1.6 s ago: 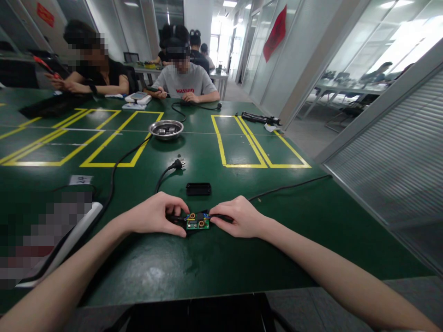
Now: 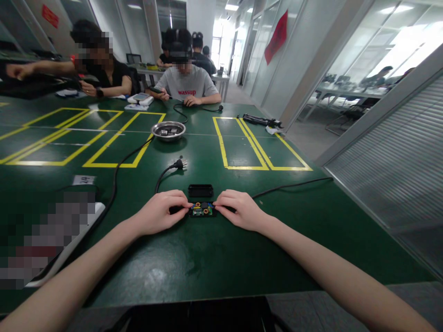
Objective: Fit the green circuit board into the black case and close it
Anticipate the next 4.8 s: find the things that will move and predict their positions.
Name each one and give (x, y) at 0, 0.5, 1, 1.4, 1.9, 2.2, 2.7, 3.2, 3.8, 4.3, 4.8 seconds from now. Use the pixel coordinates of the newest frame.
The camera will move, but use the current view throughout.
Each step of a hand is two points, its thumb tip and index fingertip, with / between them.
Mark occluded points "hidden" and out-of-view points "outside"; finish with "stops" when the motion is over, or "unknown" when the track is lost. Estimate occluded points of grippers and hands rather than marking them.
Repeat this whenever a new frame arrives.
black case lid: (201, 190) (201, 190) (201, 190) (203, 196) (205, 199) (204, 201) (205, 203) (205, 210) stops
left hand: (188, 208)/(191, 214) (187, 211)/(190, 216) (194, 205)/(196, 199) (198, 210)/(197, 198) (191, 203)/(191, 204) (192, 205)/(198, 195) (191, 204)/(201, 200) (192, 213)/(202, 209) (196, 219)/(203, 211) (195, 225)/(203, 212) (198, 219)/(201, 209)
right hand: (216, 207)/(215, 212) (218, 214)/(215, 214) (220, 197)/(211, 190) (217, 200)/(211, 199) (217, 203)/(218, 206) (217, 208)/(217, 200) (218, 205)/(211, 203) (219, 210)/(209, 210) (215, 223)/(206, 214) (215, 223)/(207, 214) (208, 220)/(201, 207)

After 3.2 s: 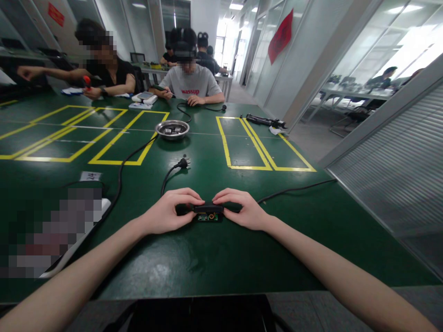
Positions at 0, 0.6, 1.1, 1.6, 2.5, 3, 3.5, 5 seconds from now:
black case base: (209, 219) (209, 218) (210, 219) (209, 216) (209, 211) (213, 213) (213, 215) (214, 218)
left hand: (195, 211)/(206, 207) (200, 216)/(207, 209) (199, 223)/(206, 211) (201, 217)/(204, 207) (203, 201)/(206, 205) (204, 213)/(206, 198) (207, 216)/(204, 204) (207, 220)/(207, 203)
right hand: (222, 209)/(213, 208) (218, 221)/(210, 212) (218, 221)/(210, 212) (212, 218)/(205, 205) (213, 213)/(204, 203) (209, 217)/(210, 206) (209, 217)/(212, 207) (212, 217)/(210, 211)

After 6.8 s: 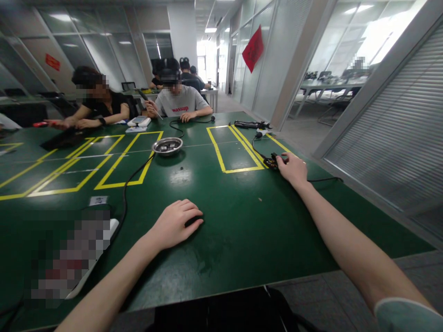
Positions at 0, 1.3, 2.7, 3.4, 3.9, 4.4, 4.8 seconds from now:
green circuit board with attached power cord: hidden (252, 170) (212, 221) (213, 216) (212, 214) (212, 212) (210, 223)
black case base: (273, 164) (251, 173) (214, 245) (210, 230) stops
black case lid: (280, 160) hidden (205, 204) (207, 203) stops
left hand: (201, 220)/(202, 219) (196, 211)/(198, 211) (207, 238)/(212, 208) (206, 221)/(211, 199) (195, 215)/(199, 217) (195, 213)/(201, 214) (191, 223)/(195, 225)
right hand: (276, 158)/(279, 156) (250, 175)/(251, 171) (215, 224)/(209, 217) (212, 227)/(207, 216) (215, 220)/(204, 209) (224, 203)/(225, 210) (223, 220)/(222, 224)

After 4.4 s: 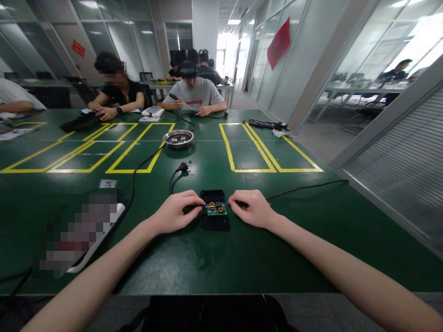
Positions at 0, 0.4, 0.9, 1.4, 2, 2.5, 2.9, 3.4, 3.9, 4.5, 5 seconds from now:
green circuit board with attached power cord: (217, 209) (213, 219) (214, 222) (216, 215) stops
left hand: (199, 208)/(205, 209) (195, 217)/(198, 219) (197, 222)/(201, 223) (199, 215)/(203, 216) (200, 214)/(203, 220) (199, 216)/(206, 216) (200, 216)/(200, 223) (199, 202)/(206, 196) (202, 204)/(207, 191) stops
right hand: (230, 201)/(230, 209) (227, 219)/(226, 222) (228, 221)/(228, 225) (229, 214)/(231, 215) (232, 217)/(235, 221) (232, 216)/(232, 217) (232, 217)/(237, 222) (226, 203)/(219, 197) (225, 205)/(224, 204) (224, 204)/(222, 202) (226, 204)/(218, 196)

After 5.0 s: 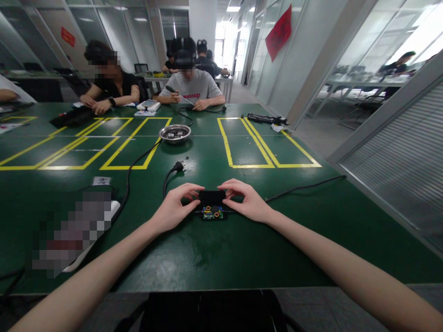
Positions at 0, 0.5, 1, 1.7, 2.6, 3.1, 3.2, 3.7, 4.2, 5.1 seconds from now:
black case lid: (212, 197) (212, 198) (212, 201) (213, 208) (212, 210) (213, 210) (213, 211) (210, 208) (208, 206) (216, 211)
left hand: (199, 202)/(205, 191) (198, 200)/(205, 189) (196, 201)/(205, 191) (199, 203)/(207, 198) (204, 208)/(208, 204) (213, 213)/(200, 211) (213, 215)/(196, 214) (217, 217)/(199, 215) (216, 215)/(203, 210) (216, 222)/(218, 204)
right hand: (223, 201)/(216, 192) (224, 199)/(216, 191) (224, 203)/(216, 195) (225, 214)/(215, 199) (221, 217)/(213, 202) (217, 222)/(212, 208) (216, 222)/(212, 208) (214, 219)/(212, 208) (215, 214)/(212, 205) (217, 209)/(218, 205)

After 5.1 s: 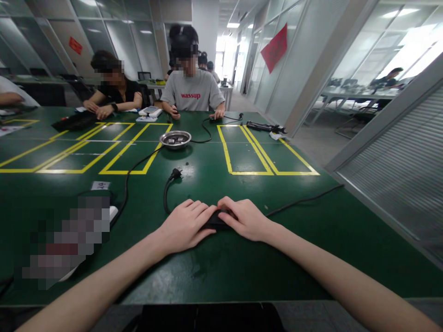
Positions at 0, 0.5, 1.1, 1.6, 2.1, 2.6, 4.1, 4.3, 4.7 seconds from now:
black case base: (215, 224) (213, 223) (219, 234) (243, 174) (287, 165) (283, 171) stops
black case lid: (215, 219) (213, 218) (219, 229) (243, 170) (287, 160) (284, 167) (291, 163) (292, 166) (293, 169)
left hand: (215, 230)/(218, 211) (212, 225)/(215, 213) (217, 237)/(214, 224) (197, 203)/(200, 184) (201, 212)/(199, 212) (201, 214)/(199, 213) (202, 217)/(201, 214) stops
right hand: (216, 216)/(217, 212) (216, 228)/(218, 222) (220, 242)/(223, 227) (246, 173)/(251, 177) (281, 165)/(289, 167) (278, 172)/(284, 169) (297, 161)/(294, 168) (298, 163)/(293, 170) (285, 168)/(289, 168)

